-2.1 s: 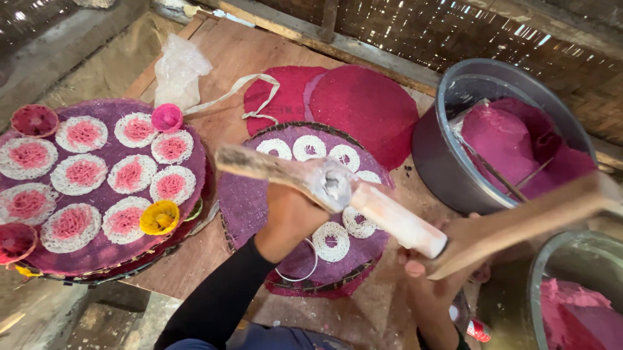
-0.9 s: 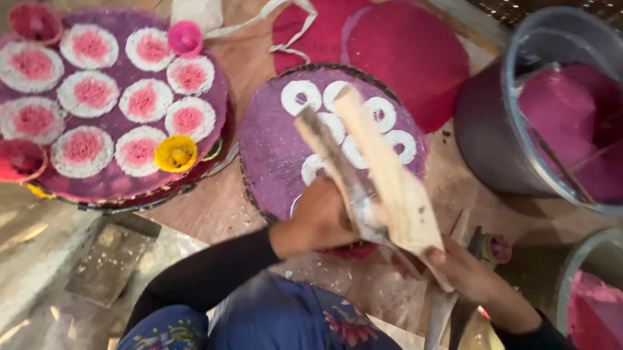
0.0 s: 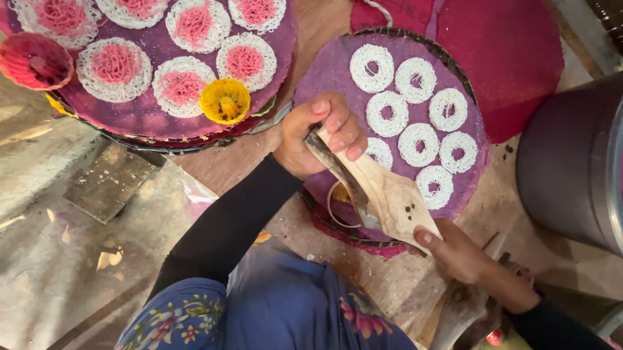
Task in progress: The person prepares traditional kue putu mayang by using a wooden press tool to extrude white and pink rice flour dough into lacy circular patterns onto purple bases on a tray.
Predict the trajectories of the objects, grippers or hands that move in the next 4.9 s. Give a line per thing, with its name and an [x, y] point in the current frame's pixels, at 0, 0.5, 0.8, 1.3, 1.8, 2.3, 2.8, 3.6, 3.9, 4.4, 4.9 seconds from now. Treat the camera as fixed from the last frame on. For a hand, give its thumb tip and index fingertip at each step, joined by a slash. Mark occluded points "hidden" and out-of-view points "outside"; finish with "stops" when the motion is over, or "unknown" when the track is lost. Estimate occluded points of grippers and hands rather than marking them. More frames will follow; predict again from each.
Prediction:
wooden press body with brass barrel: [362, 202] [374, 209] [374, 200] [361, 207] [396, 192] [382, 173] [338, 149] [342, 180] [364, 174] [497, 267] [441, 238]
wooden press plunger with pale handle: [397, 204] [410, 210] [409, 204] [394, 207] [432, 195] [430, 165] [379, 117] [366, 150] [396, 152] [559, 294] [552, 331]
thin white ring mold: [348, 204] [348, 204] [348, 204] [348, 204] [348, 204] [356, 214] [434, 216] outside outside [545, 242] [545, 242]
left hand: [319, 104]/[322, 127] [332, 109]/[334, 133] [335, 99]/[332, 128] [315, 100]/[316, 129] [412, 213]/[440, 183] [428, 204]/[434, 149] [392, 172]/[385, 109] [401, 151]/[401, 104] [417, 146]/[425, 102] [530, 252]/[546, 235] [416, 244]/[431, 220]
right hand: [419, 228]/[406, 235] [433, 231]/[445, 267] [423, 227]/[443, 254] [413, 231]/[434, 263] [459, 230]/[445, 256] [353, 233]/[353, 186] [331, 195]/[336, 142] [588, 201]/[597, 164] [539, 191]/[538, 173] outside [505, 299]/[555, 291]

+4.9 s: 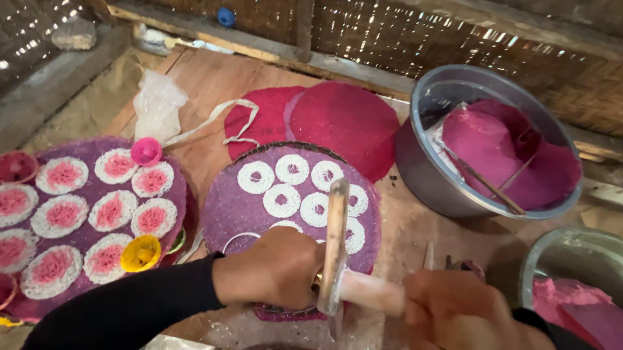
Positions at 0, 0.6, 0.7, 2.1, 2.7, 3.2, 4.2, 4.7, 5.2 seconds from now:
wooden press body with brass barrel: [331, 277] [315, 281] [321, 272] [369, 254] [342, 222] [348, 212] [321, 221] [271, 180] [232, 199]
wooden press plunger with pale handle: [399, 297] [354, 178] [343, 170] [336, 189] [326, 158] [299, 154] [280, 156] [245, 135] [328, 264]
dough knife with wooden handle: [481, 181] [481, 181] [481, 181] [487, 156] [501, 144] [395, 209] [383, 240] [468, 174] [460, 191]
left hand: [315, 294]/[317, 269] [333, 263]/[330, 223] [317, 247]/[307, 210] [338, 232]/[327, 230] [344, 196]/[317, 179] [350, 188]/[349, 177] [331, 188]/[323, 180] [280, 164]/[269, 161] [269, 173]/[265, 161]
right hand: [366, 294]/[379, 268] [380, 162]/[382, 145] [414, 157]/[421, 141] [472, 160]/[473, 164] [524, 162]/[514, 156] [435, 235]/[423, 210] [413, 266]/[414, 248] [495, 218]/[504, 212] [364, 231]/[313, 238]

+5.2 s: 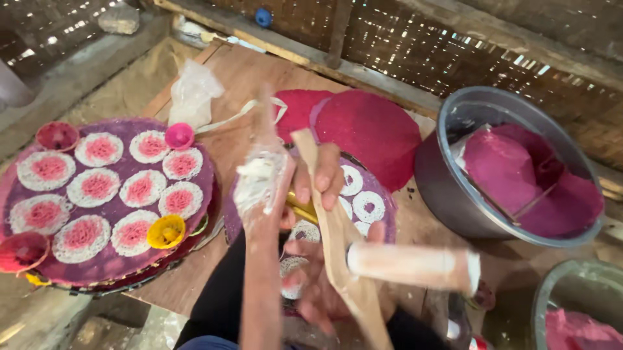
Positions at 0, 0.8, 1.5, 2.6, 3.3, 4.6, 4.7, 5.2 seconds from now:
wooden press body with brass barrel: [265, 185] [316, 270] [228, 283] [282, 278] [358, 290] [350, 288] [341, 284] [348, 290]
wooden press plunger with pale handle: [349, 259] [410, 266] [255, 251] [317, 258] [395, 281] [376, 281] [367, 279] [372, 283]
left hand: [303, 164]/[299, 152] [320, 295]/[316, 267] [271, 276]/[253, 246] [307, 285]/[292, 244] [273, 203]/[337, 190] [291, 213]/[297, 233] [282, 211]/[288, 233] [290, 213]/[298, 236]
right hand: [384, 232]/[334, 233] [388, 289]/[404, 226] [342, 280]/[349, 263] [387, 306]/[385, 296] [436, 305]/[403, 320] [395, 298]/[424, 324] [387, 296]/[412, 320] [396, 301]/[426, 328]

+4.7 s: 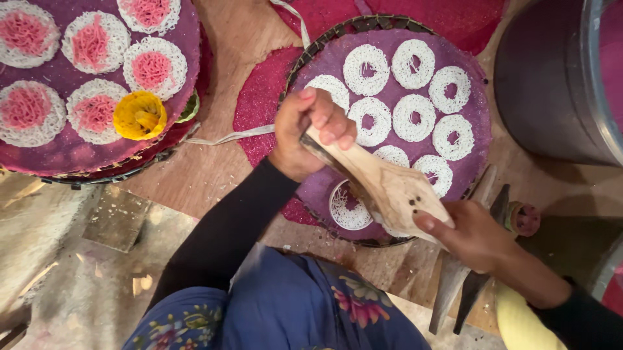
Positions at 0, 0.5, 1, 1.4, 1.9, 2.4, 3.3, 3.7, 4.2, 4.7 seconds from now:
wooden press body with brass barrel: [368, 196] [375, 203] [377, 168] [295, 159] [256, 153] [324, 145] [331, 151] [342, 156] [333, 143] [356, 146]
wooden press plunger with pale handle: [403, 198] [408, 203] [425, 183] [322, 117] [277, 107] [385, 131] [364, 141] [376, 142] [362, 129] [392, 143]
thin white ring mold: [352, 204] [352, 204] [352, 204] [360, 203] [317, 167] [321, 162] [327, 153] stops
left hand: [307, 89]/[312, 124] [318, 93]/[326, 129] [404, 201]/[416, 158] [346, 163]/[325, 109] [308, 151]/[277, 97] [362, 163]/[367, 96] [246, 40]/[258, 83] [266, 54]/[272, 86] [240, 26]/[255, 67] [350, 123]/[355, 110]
right hand: [419, 215]/[438, 240] [428, 222]/[450, 251] [418, 220]/[418, 202] [359, 232]/[365, 173] [342, 169]/[325, 141] [432, 212]/[412, 170] [387, 166]/[405, 186] [398, 168]/[431, 196] [383, 161]/[403, 161] [404, 172]/[408, 165]

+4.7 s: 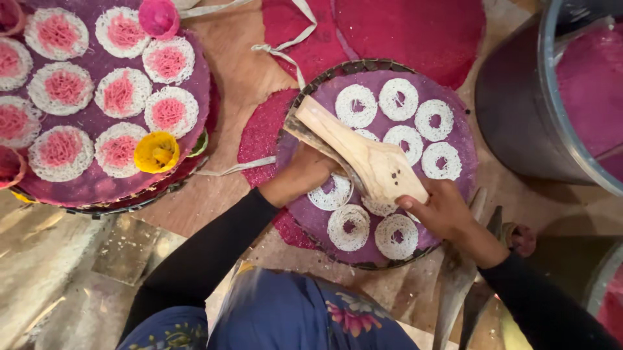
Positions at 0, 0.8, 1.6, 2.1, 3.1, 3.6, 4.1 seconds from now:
wooden press body with brass barrel: [352, 177] [361, 155] [367, 219] [332, 221] [367, 206] [260, 130] [278, 139]
wooden press plunger with pale handle: [386, 173] [398, 151] [467, 247] [622, 273] [502, 146] [373, 121] [374, 120]
left hand: [345, 157]/[350, 145] [348, 173]/[343, 124] [341, 219]/[354, 194] [338, 227]/[364, 198] [389, 235]/[400, 201] [292, 125]/[290, 109] [306, 130]/[304, 109]
right hand: [399, 199]/[402, 192] [410, 186]/[412, 178] [439, 206]/[501, 191] outside outside [428, 168]/[420, 168] [447, 173]/[458, 145]

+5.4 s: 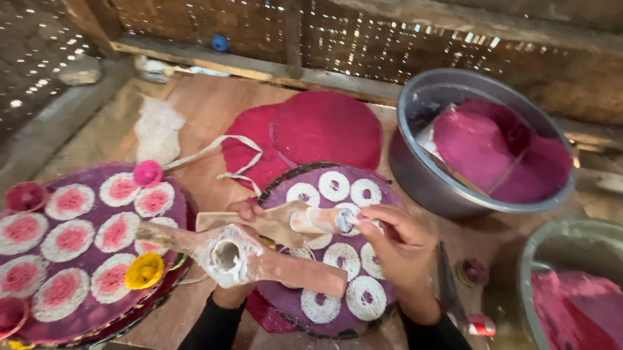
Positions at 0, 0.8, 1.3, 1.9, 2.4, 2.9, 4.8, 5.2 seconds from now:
wooden press body with brass barrel: [229, 256] [304, 252] [340, 239] [343, 238] [310, 219] [324, 188] [215, 234] [241, 234]
wooden press plunger with pale handle: [298, 222] [261, 193] [288, 186] [291, 189] [322, 168] [298, 162] [312, 272] [407, 261]
dough knife with wooden handle: [459, 177] [450, 170] [449, 150] [477, 155] [482, 174] [459, 172] [452, 190] [452, 190]
left hand: [244, 234]/[241, 219] [242, 179]/[232, 172] [254, 164]/[241, 159] [277, 163]/[264, 156] [317, 156]/[306, 145] [332, 171]/[325, 158] [239, 240]/[248, 212] [264, 234]/[263, 223]
right hand: [364, 224]/[365, 209] [458, 185]/[466, 181] [463, 155]/[465, 155] [461, 162]/[461, 164] [469, 168]/[464, 167] [482, 177]/[464, 173] [366, 219]/[334, 235] [398, 269]/[381, 226]

